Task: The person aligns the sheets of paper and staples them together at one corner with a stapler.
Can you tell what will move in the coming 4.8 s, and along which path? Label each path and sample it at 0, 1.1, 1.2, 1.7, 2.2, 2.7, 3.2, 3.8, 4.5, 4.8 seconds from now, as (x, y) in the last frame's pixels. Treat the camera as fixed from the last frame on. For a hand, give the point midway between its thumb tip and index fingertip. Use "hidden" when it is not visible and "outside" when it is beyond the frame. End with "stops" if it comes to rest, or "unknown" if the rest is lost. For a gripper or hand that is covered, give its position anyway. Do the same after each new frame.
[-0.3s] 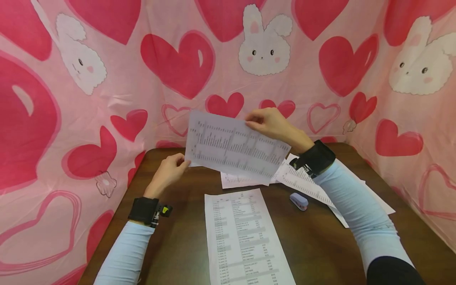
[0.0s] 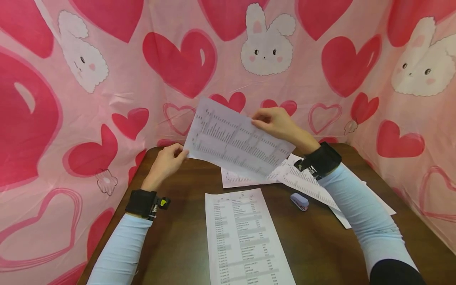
printed sheet with grey-banded table: (238, 139) (230, 138) (230, 140) (228, 143) (227, 151) (228, 160) (230, 173) (234, 182) (236, 195) (236, 198)
left hand: (183, 153) (174, 132) (174, 130) (175, 123) (176, 123) (181, 126) (183, 133) (188, 142) (194, 151) (195, 153)
right hand: (248, 122) (253, 132) (255, 134) (258, 137) (257, 149) (259, 158) (259, 170) (262, 177) (264, 189) (263, 193)

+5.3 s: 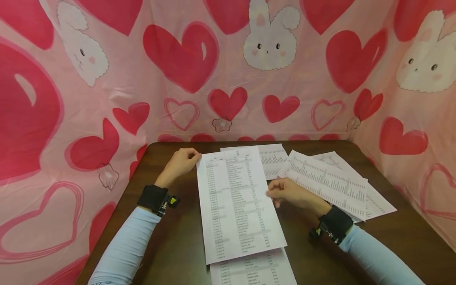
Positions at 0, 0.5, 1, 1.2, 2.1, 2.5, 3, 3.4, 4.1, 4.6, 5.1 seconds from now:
printed sheet with grey-banded table: (238, 202) (241, 208) (243, 214) (243, 217) (243, 225) (244, 227) (244, 229) (245, 231) stops
left hand: (197, 157) (200, 163) (202, 168) (202, 171) (203, 182) (204, 185) (205, 187) (205, 189) (207, 191) (207, 189) (206, 182)
right hand: (264, 196) (268, 202) (270, 208) (269, 211) (270, 218) (271, 220) (272, 224) (272, 226) (273, 228) (273, 226) (275, 224)

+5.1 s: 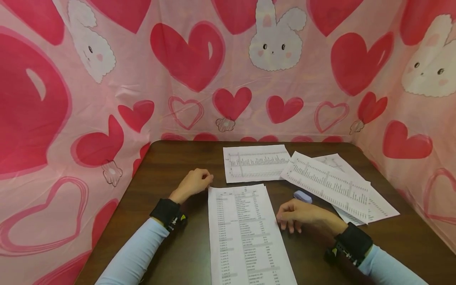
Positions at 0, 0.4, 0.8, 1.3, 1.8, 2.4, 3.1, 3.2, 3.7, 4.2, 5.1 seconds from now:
left hand: (209, 181) (209, 175) (209, 169) (211, 161) (210, 153) (214, 152) (220, 155) (222, 155) (222, 157) stops
right hand: (277, 224) (278, 214) (278, 199) (280, 178) (282, 161) (279, 153) (284, 151) stops

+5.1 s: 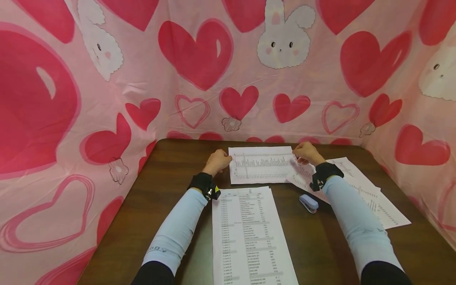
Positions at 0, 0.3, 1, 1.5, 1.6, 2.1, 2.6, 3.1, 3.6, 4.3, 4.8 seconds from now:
printed sheet with narrow list columns: (261, 164) (261, 164) (261, 164) (261, 164) (261, 164) (261, 165) (260, 169) (261, 168) (261, 169) (259, 164) (254, 153)
left hand: (225, 159) (227, 164) (226, 162) (226, 163) (226, 163) (223, 163) (223, 163) (224, 162) (227, 167) (222, 157) (214, 149)
right hand: (292, 153) (292, 154) (294, 157) (294, 159) (293, 159) (293, 158) (292, 161) (293, 162) (293, 160) (290, 151) (286, 140)

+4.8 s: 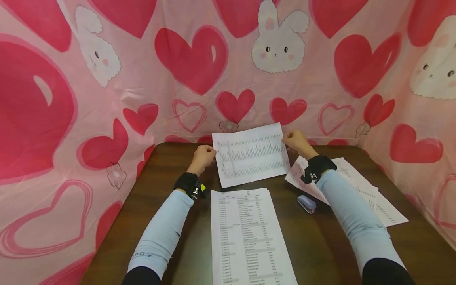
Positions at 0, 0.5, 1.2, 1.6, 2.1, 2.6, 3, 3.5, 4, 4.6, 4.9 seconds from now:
printed sheet with narrow list columns: (251, 155) (247, 146) (243, 143) (241, 140) (241, 141) (242, 147) (245, 151) (249, 154) (252, 149) (251, 150) (250, 153)
left hand: (212, 151) (206, 140) (199, 132) (195, 128) (193, 126) (196, 128) (199, 130) (202, 136) (202, 147) (198, 148) (196, 145)
right hand: (282, 141) (281, 134) (282, 131) (285, 129) (287, 128) (286, 122) (281, 128) (282, 127) (288, 127) (291, 137) (291, 147)

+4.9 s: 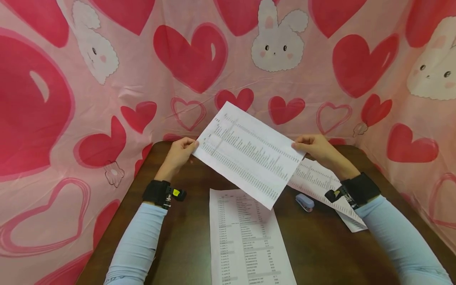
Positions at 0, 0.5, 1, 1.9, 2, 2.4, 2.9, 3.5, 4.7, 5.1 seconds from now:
printed sheet with narrow list columns: (249, 152) (249, 162) (247, 172) (254, 189) (254, 189) (252, 197) (252, 207) (251, 214) (248, 224) (246, 225)
left hand: (194, 144) (196, 144) (197, 146) (206, 156) (207, 155) (209, 157) (213, 163) (214, 168) (216, 178) (216, 180)
right hand: (290, 146) (293, 165) (293, 181) (279, 183) (278, 183) (278, 194) (278, 209) (277, 217) (274, 227) (275, 229)

